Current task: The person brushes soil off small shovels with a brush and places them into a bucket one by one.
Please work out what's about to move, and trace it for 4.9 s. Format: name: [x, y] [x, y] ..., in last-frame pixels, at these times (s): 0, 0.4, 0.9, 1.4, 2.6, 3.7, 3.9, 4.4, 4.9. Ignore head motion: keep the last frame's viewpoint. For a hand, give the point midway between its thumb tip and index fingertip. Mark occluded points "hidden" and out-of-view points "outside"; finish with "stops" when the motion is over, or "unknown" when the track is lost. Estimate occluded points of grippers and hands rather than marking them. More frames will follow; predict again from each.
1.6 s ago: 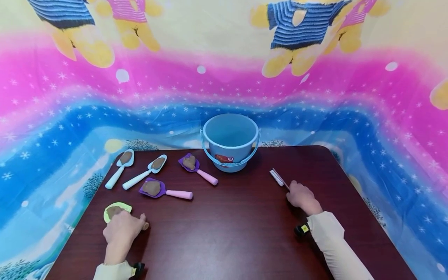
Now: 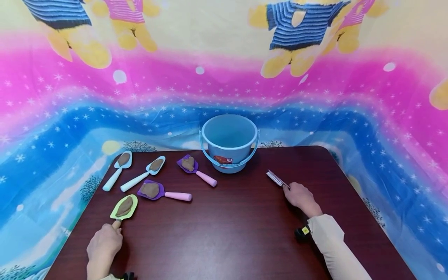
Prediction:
green shovel with wooden handle: [122, 212] [130, 210] [153, 208] [193, 194] [219, 178] [218, 182] stops
pink brush: [277, 180] [271, 179] [262, 177] [251, 176] [223, 173] [223, 177] [224, 177] [227, 176] [231, 173]
brown lump of soil: [125, 206] [133, 205] [157, 202] [196, 189] [228, 171] [227, 175] [228, 175] [221, 181] [223, 180]
left hand: [115, 234] [119, 233] [140, 229] [180, 209] [214, 187] stops
right hand: [289, 193] [284, 192] [274, 190] [261, 190] [231, 186] [231, 190] [232, 191] [236, 189] [239, 187]

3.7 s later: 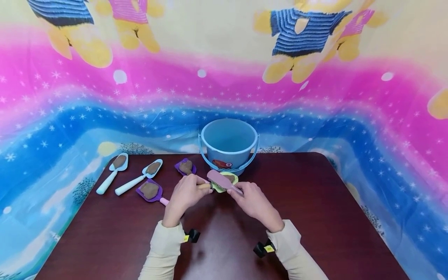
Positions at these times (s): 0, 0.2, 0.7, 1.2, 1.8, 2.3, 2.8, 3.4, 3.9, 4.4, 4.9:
pink brush: [223, 181] [223, 181] [227, 180] [230, 177] [236, 175] [232, 175] [220, 183] [237, 174] [229, 173] [219, 181] [232, 174]
brown lump of soil: [230, 178] [230, 178] [225, 185] [227, 184] [233, 183] [234, 181] [235, 177] [247, 188] stops
left hand: [214, 189] [213, 190] [213, 189] [211, 189] [211, 190] [208, 187] [208, 187] stops
right hand: [231, 195] [232, 195] [236, 194] [239, 192] [245, 190] [242, 191] [228, 198] [246, 189] [237, 189] [228, 197] [240, 191]

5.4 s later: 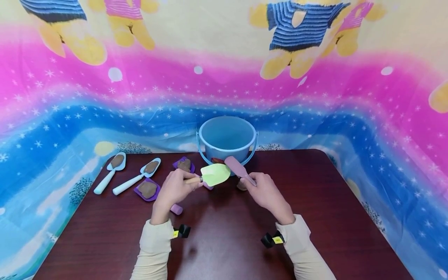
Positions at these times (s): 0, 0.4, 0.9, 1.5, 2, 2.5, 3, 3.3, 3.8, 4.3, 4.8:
green shovel with wooden handle: [211, 176] [212, 177] [214, 176] [213, 176] [212, 175] [211, 175] [212, 175] [215, 174] [218, 170] [220, 173] [220, 165]
pink brush: [238, 169] [219, 176] [220, 174] [233, 169] [242, 168] [246, 168] [242, 166] [239, 164] [238, 161] [233, 161] [226, 165]
left hand: [203, 181] [205, 184] [206, 181] [205, 181] [203, 181] [203, 181] [205, 184] [207, 186] [207, 185] [213, 186] [212, 181]
right hand: [245, 184] [226, 191] [227, 191] [240, 183] [250, 183] [253, 182] [250, 182] [246, 177] [246, 177] [241, 177] [233, 180]

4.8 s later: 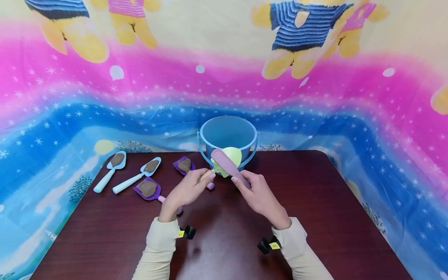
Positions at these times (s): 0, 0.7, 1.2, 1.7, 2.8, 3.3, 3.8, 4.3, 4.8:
pink brush: [227, 164] [226, 165] [231, 161] [238, 158] [227, 164] [226, 164] [234, 159] [242, 156] [249, 153]
right hand: [234, 180] [233, 180] [238, 177] [244, 174] [234, 180] [232, 180] [240, 176] [247, 173] [253, 170]

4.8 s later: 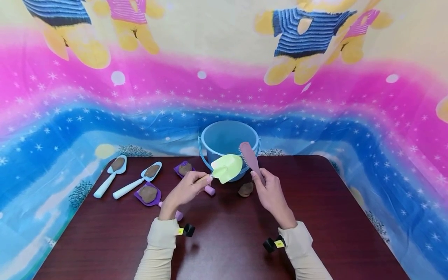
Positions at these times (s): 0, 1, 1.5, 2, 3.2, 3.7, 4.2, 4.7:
green shovel with wooden handle: [223, 170] [222, 171] [221, 171] [220, 170] [213, 161] [213, 149] [220, 140] [227, 137]
pink brush: [251, 159] [227, 171] [235, 166] [242, 163] [256, 161] [259, 166] [261, 170] [255, 177]
left hand: [209, 185] [211, 186] [208, 186] [206, 186] [206, 176] [208, 164] [215, 151] [222, 145]
right hand: [254, 177] [234, 188] [241, 183] [247, 180] [263, 177] [268, 180] [270, 186] [265, 191]

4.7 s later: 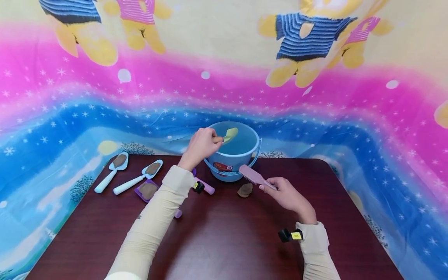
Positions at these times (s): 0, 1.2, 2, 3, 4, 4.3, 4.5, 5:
pink brush: [255, 177] [249, 182] [248, 182] [246, 183] stops
purple shovel with pink handle: [147, 191] [147, 191] [147, 191] [150, 195] [153, 197] [154, 194] [155, 192] [161, 189]
left hand: [223, 144] [229, 147] [220, 143] [177, 203] [158, 215] [148, 212] [145, 210] [151, 205]
right hand: [264, 191] [259, 195] [258, 195] [256, 197] stops

